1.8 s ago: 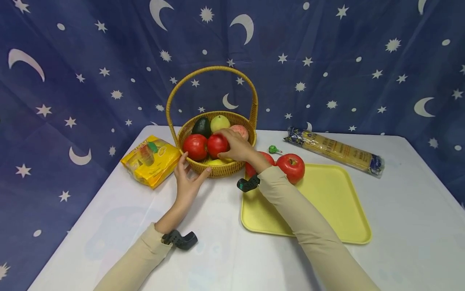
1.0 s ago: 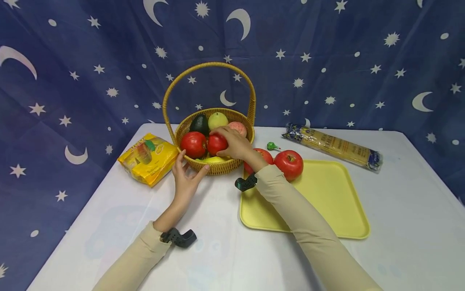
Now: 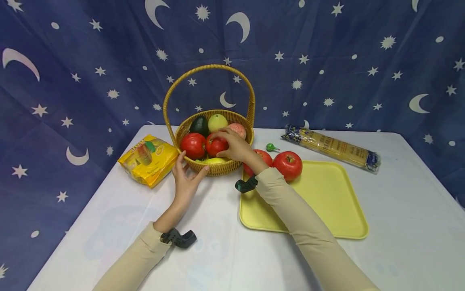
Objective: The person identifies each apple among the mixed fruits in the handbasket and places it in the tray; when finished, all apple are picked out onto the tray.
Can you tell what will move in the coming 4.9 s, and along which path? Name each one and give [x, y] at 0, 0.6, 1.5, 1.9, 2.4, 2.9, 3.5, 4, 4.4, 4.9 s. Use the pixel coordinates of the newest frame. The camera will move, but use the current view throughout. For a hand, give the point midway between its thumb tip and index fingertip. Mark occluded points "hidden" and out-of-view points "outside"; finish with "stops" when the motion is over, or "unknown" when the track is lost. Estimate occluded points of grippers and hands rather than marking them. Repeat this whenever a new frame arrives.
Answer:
red apple: [216, 145] [216, 144] [217, 143] [217, 142] [218, 143] [222, 142] [230, 140] [237, 140] [246, 140] [257, 140]
right hand: [213, 147] [212, 145] [213, 143] [214, 141] [217, 143] [222, 143] [230, 141] [240, 141] [250, 139] [262, 141]

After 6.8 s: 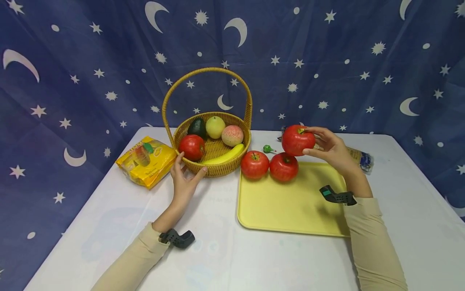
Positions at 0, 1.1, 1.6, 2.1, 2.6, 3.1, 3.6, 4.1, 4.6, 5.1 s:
red apple: [298, 141] [317, 145] [321, 150] [319, 156] [315, 163] [313, 166] stops
right hand: [304, 141] [324, 145] [328, 149] [326, 155] [321, 161] [319, 167] [315, 163] [313, 163] [315, 155] [317, 150]

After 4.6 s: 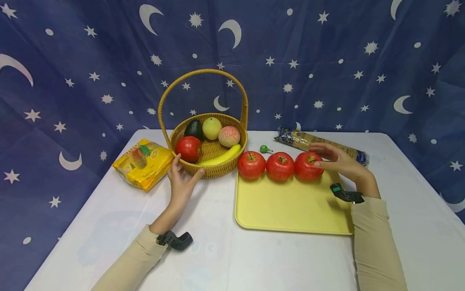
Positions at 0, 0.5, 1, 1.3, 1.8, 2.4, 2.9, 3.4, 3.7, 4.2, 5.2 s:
right hand: [311, 154] [313, 150] [314, 146] [311, 146] [304, 147] [288, 152] [267, 151] [245, 154] [234, 155] [221, 155] [200, 150]

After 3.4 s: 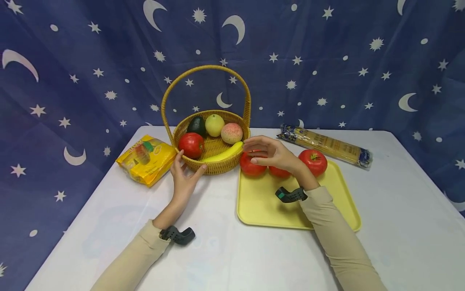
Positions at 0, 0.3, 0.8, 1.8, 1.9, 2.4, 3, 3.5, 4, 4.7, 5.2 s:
right hand: [247, 151] [237, 152] [224, 152] [203, 146] [201, 146] [197, 145] [193, 140] [191, 137] [189, 143] stops

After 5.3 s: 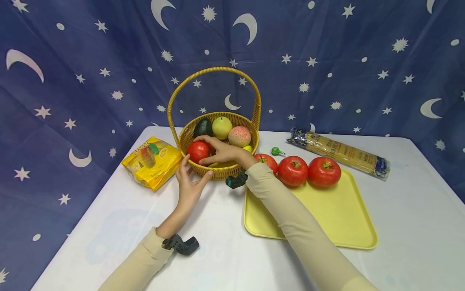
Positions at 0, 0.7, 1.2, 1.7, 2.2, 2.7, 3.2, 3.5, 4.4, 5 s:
red apple: [200, 153] [200, 152] [202, 152] [203, 152] [203, 148] [202, 147] [202, 146] [202, 147] [207, 150] [210, 153]
right hand: [196, 151] [197, 151] [200, 152] [200, 150] [197, 145] [198, 142] [197, 141] [197, 143] [200, 146] [204, 148]

